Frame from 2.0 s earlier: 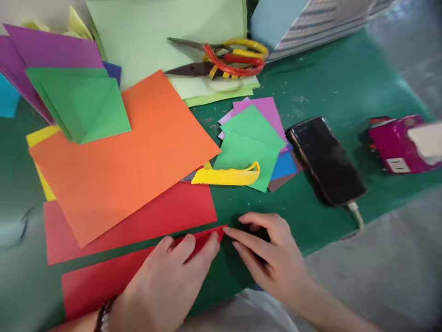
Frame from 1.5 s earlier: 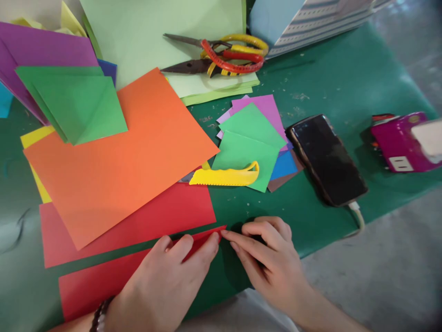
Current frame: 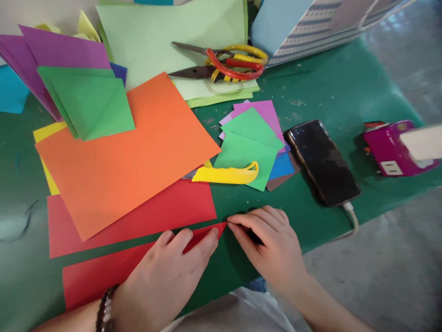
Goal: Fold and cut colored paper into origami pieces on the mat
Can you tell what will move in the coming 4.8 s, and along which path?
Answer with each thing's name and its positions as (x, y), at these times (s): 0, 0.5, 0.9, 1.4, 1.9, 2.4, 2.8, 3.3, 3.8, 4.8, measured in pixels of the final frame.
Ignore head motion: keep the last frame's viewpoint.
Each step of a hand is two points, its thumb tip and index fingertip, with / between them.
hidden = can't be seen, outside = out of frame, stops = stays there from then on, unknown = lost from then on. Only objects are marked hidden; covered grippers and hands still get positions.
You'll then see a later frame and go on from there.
red paper strip with a folded pointed end: (128, 265) (129, 264) (130, 263) (130, 264) (126, 274) (126, 276) (117, 273) (119, 272) (118, 274) (122, 273)
left hand: (192, 258)/(215, 237) (193, 257)/(215, 238) (191, 257)/(215, 237) (192, 259)/(216, 238) (189, 279)/(206, 252) (174, 287)/(192, 265) (172, 290)/(191, 260) (169, 284)/(192, 259) (186, 291)/(194, 258) (191, 291)/(194, 260)
right hand: (234, 224)/(231, 225) (231, 222)/(231, 229) (234, 224)/(228, 224) (226, 224)/(225, 220) (219, 222)/(225, 221) (218, 227)/(226, 223) (230, 222)/(231, 225) (233, 224)/(232, 228) (229, 231)/(230, 240) (207, 269)/(209, 278)

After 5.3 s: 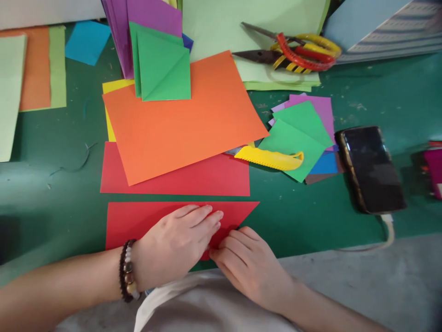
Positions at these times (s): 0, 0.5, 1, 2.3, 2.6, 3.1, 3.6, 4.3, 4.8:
left hand: (210, 242)/(220, 226) (214, 256)/(218, 226) (212, 243)/(218, 214) (213, 244)/(219, 215) (213, 245)/(220, 217) (204, 232)/(217, 219) (215, 246)/(216, 220) stops
right hand: (216, 253)/(218, 263) (283, 200)/(281, 192) (260, 193)/(258, 194) (249, 203)/(247, 208) (239, 217)/(238, 223) (218, 250)/(212, 250) (229, 238)/(227, 240) (245, 208)/(247, 216) (264, 189)/(268, 201)

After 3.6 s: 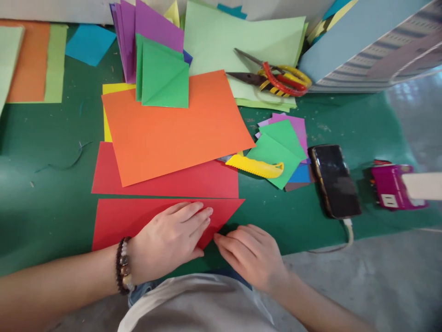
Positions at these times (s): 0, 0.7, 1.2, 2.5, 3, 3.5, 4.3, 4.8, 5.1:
red paper strip with a folded pointed end: (147, 216) (146, 215) (145, 215) (145, 237) (123, 287) (225, 190) (208, 215) (196, 188) (197, 187)
left hand: (207, 248)/(209, 223) (204, 249)/(211, 219) (204, 250)/(209, 221) (195, 271)/(208, 253) outside/(186, 319) (212, 316)/(231, 302) (200, 261)/(208, 251) (242, 239)/(257, 224) (253, 224)/(274, 206)
right hand: (221, 240)/(218, 242) (236, 211)/(237, 219) (253, 194)/(255, 205) (243, 233)/(237, 222) (224, 298)/(203, 294) (280, 308)/(257, 302) (245, 253)/(225, 243) (249, 252)/(231, 248) (252, 244)/(236, 244)

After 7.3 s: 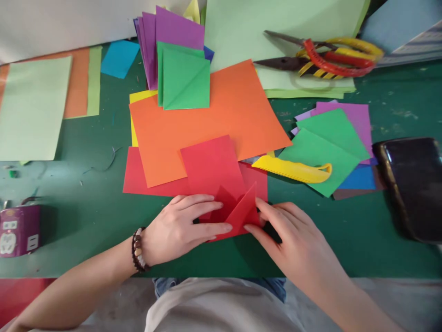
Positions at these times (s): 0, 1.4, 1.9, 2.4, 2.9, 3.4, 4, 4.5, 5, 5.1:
red paper strip with a folded pointed end: (222, 189) (221, 186) (221, 182) (222, 179) (227, 179) stops
left hand: (215, 234)/(231, 228) (212, 240)/(226, 220) (210, 239)/(231, 211) (212, 239)/(235, 204) (211, 239)/(235, 196) (212, 240)/(237, 196) (217, 242)/(241, 197) (216, 238)/(241, 198) (215, 237)/(237, 202) (214, 238)/(236, 202)
right hand: (252, 224)/(251, 201) (250, 220)/(247, 194) (252, 214)/(243, 194) (254, 214)/(244, 194) (252, 213)/(246, 195) (253, 212)/(243, 194) (253, 213)/(244, 192) (252, 215)/(242, 195) (249, 214)/(244, 215) (246, 215)/(246, 217)

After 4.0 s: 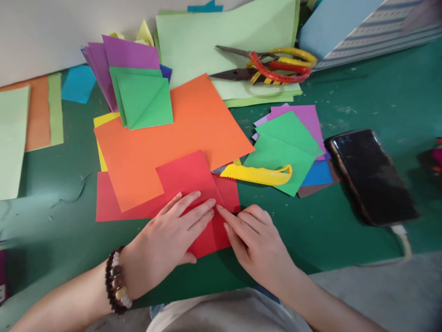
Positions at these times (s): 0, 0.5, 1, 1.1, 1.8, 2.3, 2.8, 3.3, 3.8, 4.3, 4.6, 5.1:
red paper strip with a folded pointed end: (202, 196) (202, 196) (201, 197) (202, 197) (202, 197) (201, 199) (202, 200) (200, 201) (202, 201) (201, 202) (200, 203) (198, 205)
left hand: (199, 261)/(215, 212) (198, 257)/(215, 212) (197, 256)/(212, 217) (196, 257)/(211, 217) (195, 259)/(214, 215) (198, 259)/(210, 219) (196, 259)/(215, 215) (197, 260)/(215, 215) (198, 259)/(216, 214) (201, 257)/(218, 216) (196, 253)/(215, 219) (196, 243)/(215, 221)
right hand: (228, 226)/(217, 207) (226, 229)/(215, 210) (222, 230)/(220, 229) (220, 231)/(223, 231) (243, 248)/(245, 250) (213, 225)/(223, 217) (233, 244)/(226, 239) (223, 239)/(221, 242) (229, 247)/(227, 255) (207, 259)/(207, 268) (205, 260)/(205, 269) (197, 266)/(197, 277)

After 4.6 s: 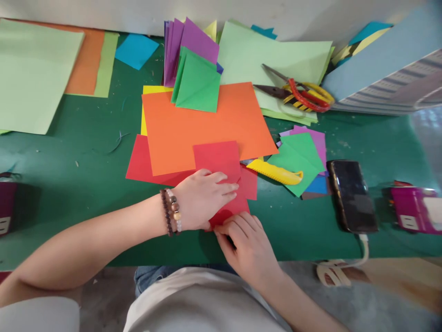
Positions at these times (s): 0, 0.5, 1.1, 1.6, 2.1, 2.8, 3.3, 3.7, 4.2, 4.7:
left hand: (213, 223)/(235, 197) (217, 213)/(235, 198) (211, 227)/(235, 196) (213, 216)/(235, 196) (214, 223)/(234, 195) (206, 230)/(234, 194) (207, 230)/(234, 194) (207, 229)/(234, 194) (207, 229)/(234, 193) (205, 232)/(234, 194)
right hand: (221, 229)/(220, 236) (214, 231)/(213, 240) (235, 226)/(234, 235) (212, 230)/(212, 240) (234, 226)/(235, 234) (245, 224)/(242, 235) (253, 219)/(251, 231) (249, 220)/(247, 232) (260, 221)/(258, 228) (233, 230)/(226, 224)

